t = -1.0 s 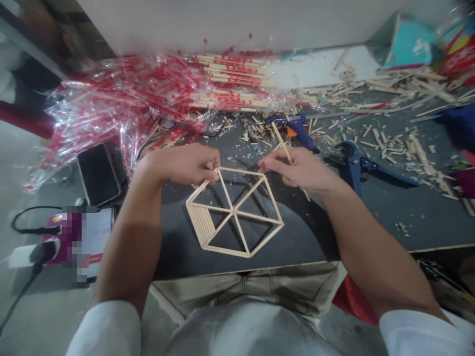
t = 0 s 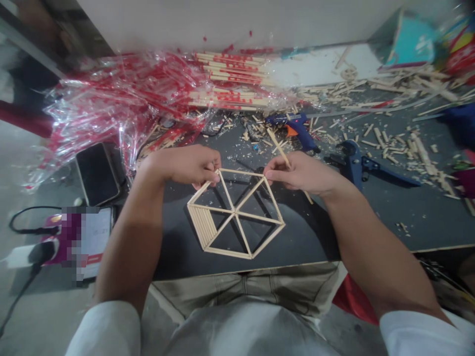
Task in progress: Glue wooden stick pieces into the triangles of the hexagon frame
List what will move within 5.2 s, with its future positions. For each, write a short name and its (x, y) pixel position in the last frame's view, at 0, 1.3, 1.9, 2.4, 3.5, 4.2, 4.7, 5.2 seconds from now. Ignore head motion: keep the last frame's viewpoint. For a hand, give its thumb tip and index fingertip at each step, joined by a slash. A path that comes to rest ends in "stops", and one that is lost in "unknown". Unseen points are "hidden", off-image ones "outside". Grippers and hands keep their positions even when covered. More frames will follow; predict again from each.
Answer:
thin wooden stick: (290, 166) (292, 162) (283, 169) (280, 169) (301, 150) (282, 145) (265, 165) (263, 172)
left hand: (217, 180)/(216, 177) (216, 182)/(214, 179) (217, 184)/(215, 180) (220, 181)/(217, 177) (216, 178)/(210, 182) (235, 164)/(234, 168) (225, 179)/(223, 179) (229, 170)/(228, 173)
right hand: (259, 178)/(267, 182) (263, 161)/(279, 171) (259, 178)/(265, 173) (264, 173)/(267, 171) (299, 121)/(291, 140) (283, 135)/(285, 144) (272, 156)/(283, 164) (271, 169)/(277, 179)

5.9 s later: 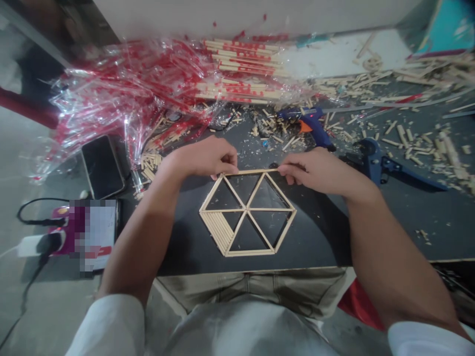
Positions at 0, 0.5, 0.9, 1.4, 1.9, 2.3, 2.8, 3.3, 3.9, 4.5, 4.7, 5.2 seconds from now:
thin wooden stick: (267, 170) (267, 172) (266, 170) (264, 170) (263, 170) (262, 170) (263, 170) (267, 164) (275, 152) (276, 153) (274, 154) (266, 149)
left hand: (234, 173)/(231, 175) (233, 175)/(233, 175) (234, 174)/(233, 175) (234, 174)/(232, 175) (234, 174)/(232, 174) (234, 174)/(232, 175) (234, 174)/(232, 175) (260, 165)/(251, 174) (262, 157)/(258, 161) (269, 158)/(261, 165) (269, 156)/(264, 165) (246, 164)/(251, 177)
right hand: (279, 169)/(288, 181) (275, 168)/(280, 177) (275, 168)/(271, 173) (270, 170)/(267, 173) (265, 171)/(267, 174) (265, 172)/(266, 174) (265, 171)/(263, 173) (271, 165)/(270, 167) (275, 153)/(271, 159) (275, 151)/(272, 157) (277, 149)/(275, 149) (352, 175)/(392, 151)

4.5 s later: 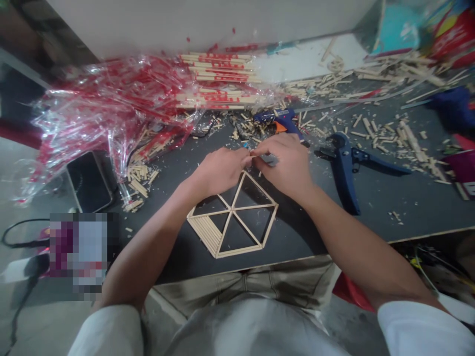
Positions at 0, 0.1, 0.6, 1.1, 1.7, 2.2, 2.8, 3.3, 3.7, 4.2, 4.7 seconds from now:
thin wooden stick: (254, 155) (252, 156) (241, 153) (226, 144) (222, 138) (238, 142) (239, 144) (240, 142) (239, 144) (241, 146) (242, 146)
blue cutting shears: (348, 161) (348, 161) (350, 164) (314, 167) (259, 170) (251, 172) (253, 170) (249, 175) (249, 176) (248, 180) (251, 178)
left hand: (247, 160)/(243, 167) (246, 158)/(245, 167) (224, 168)/(232, 180) (213, 165)/(223, 173) (211, 160)/(220, 166) (217, 169)/(223, 172) (221, 168)/(228, 171) (219, 171)/(228, 173) (221, 172)/(228, 172) (219, 174)/(228, 178) (222, 173)/(229, 179)
right hand: (253, 153)/(252, 158) (254, 151)/(253, 152) (326, 168)/(357, 144) unknown

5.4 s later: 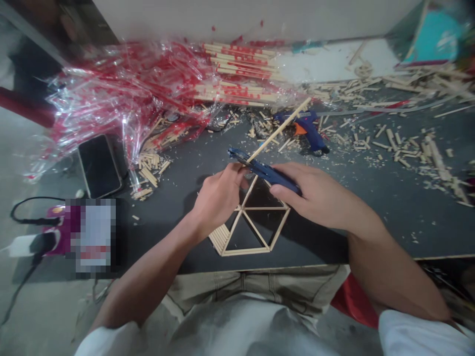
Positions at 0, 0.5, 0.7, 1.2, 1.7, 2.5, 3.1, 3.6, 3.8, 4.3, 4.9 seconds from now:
thin wooden stick: (265, 143) (256, 145) (255, 145) (248, 145) (229, 156) (223, 165) (229, 154) (182, 136) (188, 135) (232, 151) (247, 158)
blue cutting shears: (270, 175) (266, 175) (265, 174) (262, 172) (285, 150) (286, 153) (307, 173) (315, 170) (314, 167) (313, 163) (341, 170)
left hand: (240, 171)/(247, 174) (237, 170)/(243, 176) (237, 170)/(243, 178) (234, 167)/(241, 179) (230, 161)/(232, 173) (229, 167)/(226, 168) (221, 163)/(230, 155) (180, 141)/(186, 137) (187, 140)/(191, 137) (228, 154)/(227, 156) (241, 162)/(240, 164)
right hand: (267, 186)/(265, 178) (261, 184)/(272, 189) (261, 183)/(271, 188) (257, 180)/(271, 187) (281, 160)/(286, 170) (281, 162)/(295, 155) (293, 176)/(315, 161) (305, 168)/(316, 158) (303, 167)/(311, 154) (301, 170)/(304, 151) (323, 169)/(325, 164)

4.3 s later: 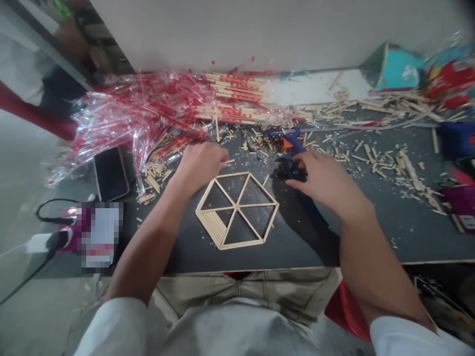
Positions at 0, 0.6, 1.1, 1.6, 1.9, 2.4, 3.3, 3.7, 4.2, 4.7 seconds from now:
thin wooden stick: (227, 162) (240, 168) (240, 174) (231, 176) (230, 175) (234, 176) (235, 175) (237, 174) (240, 176) (242, 178)
blue cutting shears: (298, 173) (326, 180) (336, 185) stops
left hand: (223, 164)/(223, 166) (235, 172)/(234, 173) (238, 173)/(235, 176) (226, 168)/(224, 171) (228, 171)/(227, 175) (235, 178)/(232, 176) (233, 179)/(232, 176) (233, 177)/(231, 176) (235, 178)/(234, 179) (239, 179)/(237, 180)
right hand: (289, 179)/(291, 162) (307, 178)/(309, 174) (248, 173)/(248, 177) (244, 174)/(245, 177) (243, 175)/(244, 177) (243, 176)/(244, 177) (248, 171)/(245, 172) (250, 172)/(245, 172) (250, 175)/(248, 176) (245, 179)/(251, 180)

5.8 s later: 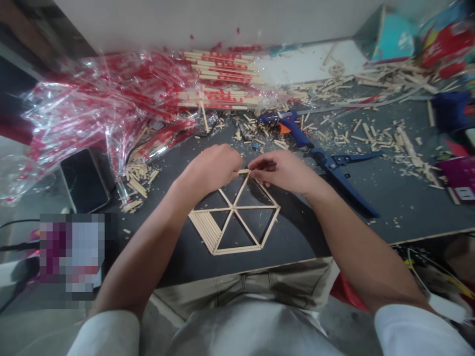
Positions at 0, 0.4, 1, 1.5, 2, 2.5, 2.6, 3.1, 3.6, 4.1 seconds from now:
thin wooden stick: (241, 171) (238, 164) (229, 140) (226, 135) (223, 134) (224, 134) (224, 134) (224, 134) (227, 134) (233, 146)
blue glue gun with orange trigger: (289, 124) (289, 124) (287, 123) (292, 119) (281, 126) (280, 126) (280, 126) (282, 125) (292, 119) (294, 116)
left hand: (233, 172)/(231, 179) (231, 165)/(230, 167) (237, 141)/(232, 142) (232, 127)/(223, 135) (228, 124)/(222, 135) (229, 124)/(221, 135) (229, 124)/(221, 135) (228, 124)/(221, 135) (232, 125)/(221, 133) (236, 150)/(232, 151)
right hand: (246, 176)/(249, 173) (255, 181)/(245, 168) (275, 136)/(291, 124) (279, 140)/(291, 129) (276, 146)/(281, 142) (275, 144)/(283, 143) (276, 144)/(283, 144) (276, 144)/(280, 140) (270, 140)/(288, 126) (279, 135)/(290, 130)

